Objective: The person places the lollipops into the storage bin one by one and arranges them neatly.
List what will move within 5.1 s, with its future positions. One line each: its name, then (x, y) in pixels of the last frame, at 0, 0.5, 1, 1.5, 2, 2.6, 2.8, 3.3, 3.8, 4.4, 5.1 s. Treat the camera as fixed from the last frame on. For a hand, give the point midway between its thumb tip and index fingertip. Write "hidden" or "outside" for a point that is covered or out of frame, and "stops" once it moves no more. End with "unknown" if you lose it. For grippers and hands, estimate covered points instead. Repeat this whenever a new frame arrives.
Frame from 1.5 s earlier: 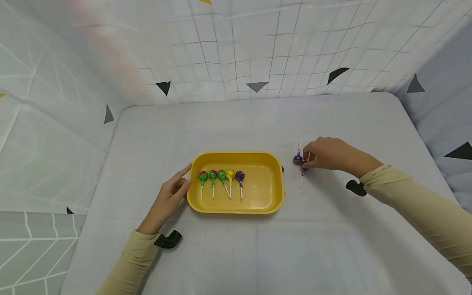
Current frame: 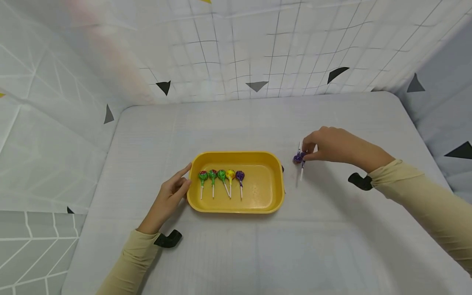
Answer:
purple lollipop: (303, 162) (295, 159) (283, 163) (275, 168) (263, 173) (253, 179) (252, 179) stops
right hand: (308, 159) (301, 158) (289, 162) (279, 166) (269, 171) (258, 174) (256, 174) (255, 175) (253, 176) (254, 177) (255, 172)

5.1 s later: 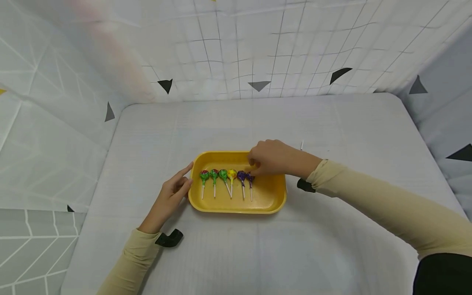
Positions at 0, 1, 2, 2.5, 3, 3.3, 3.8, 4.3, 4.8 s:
purple lollipop: (302, 147) (302, 147) (299, 168) (299, 168) (299, 166) (298, 164) (297, 156) (290, 154) (277, 164)
right hand: (257, 172) (297, 161) (304, 164) (302, 165) (302, 164) (303, 161) (301, 155) (294, 152) (279, 163)

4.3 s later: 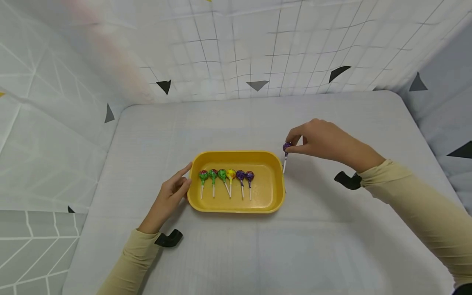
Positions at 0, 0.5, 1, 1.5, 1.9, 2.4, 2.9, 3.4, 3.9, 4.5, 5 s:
purple lollipop: (286, 153) (273, 163) (263, 175) (261, 178) (260, 180) (259, 181) (259, 181) (269, 181) (268, 181) (260, 181) (258, 180)
right hand: (292, 152) (277, 162) (268, 172) (265, 177) (264, 178) (262, 179) (262, 177) (270, 161) (275, 173) (267, 178) (265, 177)

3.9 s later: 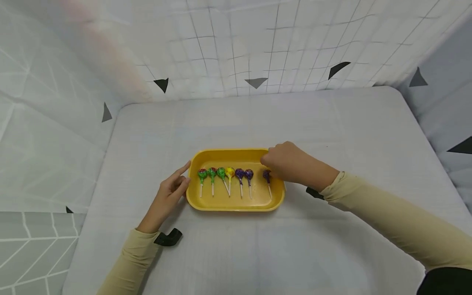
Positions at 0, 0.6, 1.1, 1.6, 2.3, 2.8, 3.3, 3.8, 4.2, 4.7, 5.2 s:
purple lollipop: (268, 179) (259, 179) stops
right hand: (275, 172) (267, 177) (265, 176) (271, 166) (288, 161) (285, 167) (284, 169) (291, 166) (295, 162) (292, 162) (287, 164)

